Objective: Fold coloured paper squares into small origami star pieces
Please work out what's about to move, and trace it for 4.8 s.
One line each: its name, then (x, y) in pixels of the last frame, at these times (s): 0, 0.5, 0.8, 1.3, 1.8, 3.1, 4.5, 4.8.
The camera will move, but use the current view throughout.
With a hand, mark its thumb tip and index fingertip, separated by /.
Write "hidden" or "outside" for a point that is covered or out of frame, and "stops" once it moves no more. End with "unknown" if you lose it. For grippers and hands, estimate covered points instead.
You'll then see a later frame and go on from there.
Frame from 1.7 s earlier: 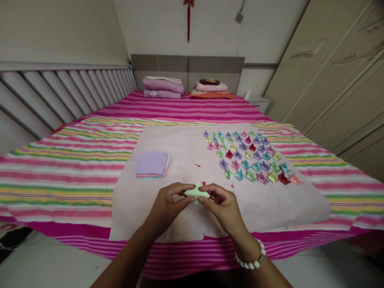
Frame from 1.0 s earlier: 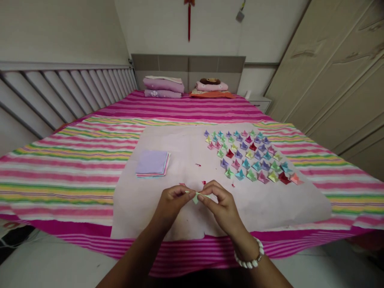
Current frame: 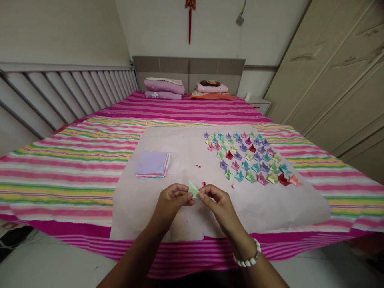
light green origami piece: (194, 190) (197, 197) (197, 198) (198, 192) (194, 192) (195, 189) (190, 198) (194, 192)
left hand: (195, 195)/(190, 192) (194, 195)/(196, 193) (194, 196)/(195, 196) (195, 193)/(193, 187) (196, 196)/(201, 196) (193, 193)/(194, 190) (193, 185)/(193, 195) (193, 193)/(188, 187)
right hand: (199, 194)/(199, 196) (199, 190)/(198, 197) (200, 192)/(199, 198) (197, 193)/(199, 196) (198, 194)/(194, 197) (200, 187)/(198, 196) (188, 201)/(192, 213) (192, 196)/(193, 209)

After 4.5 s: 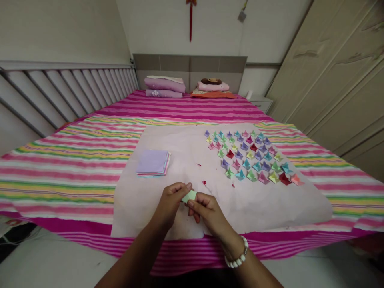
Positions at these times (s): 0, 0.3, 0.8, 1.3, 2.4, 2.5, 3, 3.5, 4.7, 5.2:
light green origami piece: (190, 197) (194, 191) (195, 193) (193, 194) (195, 195) (195, 194) (195, 192) (195, 193) (193, 194) (192, 195)
left hand: (193, 183)/(193, 194) (193, 192)/(188, 185) (194, 193)/(186, 191) (195, 196)/(188, 192) (195, 195)/(193, 195) (193, 194)/(193, 195) (198, 198)/(191, 193) (196, 194)/(193, 199) (194, 197)/(195, 191) (192, 196)/(193, 196)
right hand: (188, 200)/(192, 211) (192, 194)/(193, 207) (197, 196)/(198, 189) (196, 197)/(198, 191) (197, 196)/(197, 193) (198, 197)/(198, 194) (196, 196)/(198, 190) (196, 194)/(201, 182) (196, 196)/(201, 183) (195, 194)/(191, 193)

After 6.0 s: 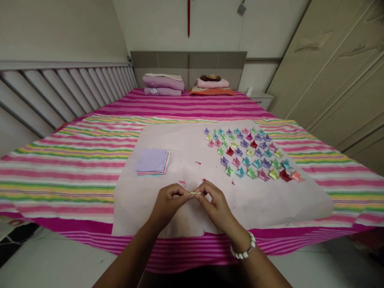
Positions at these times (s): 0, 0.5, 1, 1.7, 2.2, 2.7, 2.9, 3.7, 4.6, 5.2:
light green origami piece: (194, 194) (195, 197) (199, 191) (197, 181) (196, 178) (197, 178) (198, 178) (198, 179) (197, 178) (213, 152)
left hand: (193, 194)/(190, 198) (193, 192)/(190, 198) (193, 192)/(192, 190) (197, 180)/(196, 181) (197, 179)/(199, 178) (194, 179)/(194, 179) (193, 179)/(195, 178) (195, 181)/(199, 179) (193, 179)/(197, 178) (193, 187)/(197, 179)
right hand: (196, 193)/(195, 196) (196, 191)/(199, 197) (201, 185)/(202, 194) (199, 180)/(197, 178) (200, 178)/(198, 179) (202, 178)/(201, 178) (203, 179)/(201, 178) (204, 179)/(201, 180) (202, 182)/(197, 184) (218, 157)/(213, 157)

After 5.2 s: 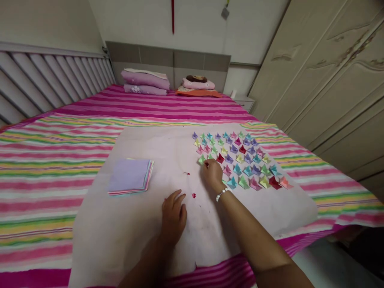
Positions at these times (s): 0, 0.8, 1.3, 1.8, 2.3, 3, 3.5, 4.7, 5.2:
lavender paper square: (130, 175) (130, 175) (130, 175) (130, 174) (129, 174) (160, 184) (188, 198) (180, 227) (183, 247)
left hand: (182, 205)/(185, 195) (181, 204)/(187, 199) (141, 189)/(142, 181) (139, 189)/(136, 176) (135, 184)/(136, 178) (150, 205)/(161, 198) (158, 214)/(158, 203) (178, 212)/(181, 210) (179, 226)/(184, 217)
right hand: (208, 166)/(203, 166) (189, 175)/(186, 172) (169, 194)/(164, 188) (164, 198)/(160, 191) (164, 198)/(159, 192) (175, 190)/(164, 188) (198, 193)/(195, 186) (188, 217)/(184, 207) (199, 217)/(197, 213)

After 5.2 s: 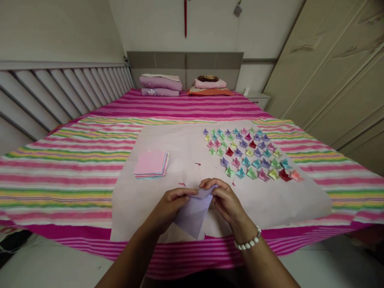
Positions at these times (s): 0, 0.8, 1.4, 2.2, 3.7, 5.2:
lavender paper square: (196, 210) (189, 191) (190, 193) (193, 188) (192, 199) (195, 200)
left hand: (192, 197)/(196, 192) (187, 182)/(182, 177) (185, 184)/(185, 188) (190, 189)/(188, 194) (187, 192)/(190, 194) (188, 194)/(190, 201)
right hand: (209, 192)/(207, 188) (199, 198)/(197, 177) (196, 199)/(198, 197) (197, 194)/(201, 190) (196, 196)/(194, 199) (196, 199)/(194, 195)

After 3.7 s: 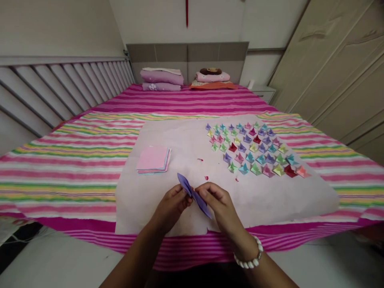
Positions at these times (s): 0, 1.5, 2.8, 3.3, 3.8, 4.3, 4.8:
lavender paper square: (194, 194) (198, 196) (194, 192) (194, 190) (198, 191) (200, 184) (197, 185)
left hand: (190, 188)/(192, 189) (191, 190)/(193, 196) (190, 191)/(189, 173) (189, 190)/(188, 173) (191, 190)/(194, 181) (199, 201)/(197, 177) (191, 193)/(199, 190)
right hand: (199, 191)/(196, 194) (199, 194)/(197, 191) (200, 191)/(193, 187) (203, 190)/(194, 182) (206, 186)/(203, 182) (209, 182)/(209, 180) (206, 183)/(207, 182)

